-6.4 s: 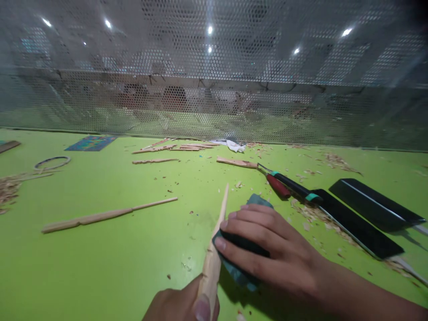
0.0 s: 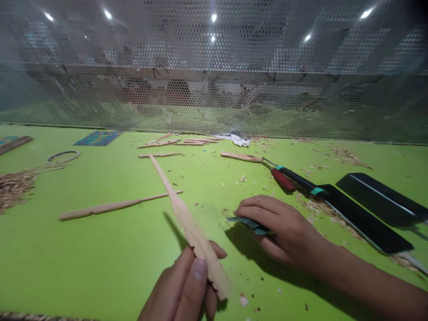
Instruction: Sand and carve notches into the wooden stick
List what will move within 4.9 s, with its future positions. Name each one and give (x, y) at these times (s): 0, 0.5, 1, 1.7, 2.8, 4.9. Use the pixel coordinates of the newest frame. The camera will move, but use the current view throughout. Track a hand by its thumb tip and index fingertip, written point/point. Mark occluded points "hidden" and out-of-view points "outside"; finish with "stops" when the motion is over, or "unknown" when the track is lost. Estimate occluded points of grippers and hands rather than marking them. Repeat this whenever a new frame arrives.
notched tapered wooden stick: hidden (193, 226) (227, 244) (226, 232) (219, 213) hidden
folded dark teal sandpaper: (251, 224) (251, 222) (242, 209) (257, 182) (243, 191) (244, 177)
right hand: (254, 224)/(235, 218) (261, 227)/(235, 213) (253, 212)/(232, 205) (267, 185)/(254, 169) (258, 198)/(239, 199) (253, 198)/(234, 190)

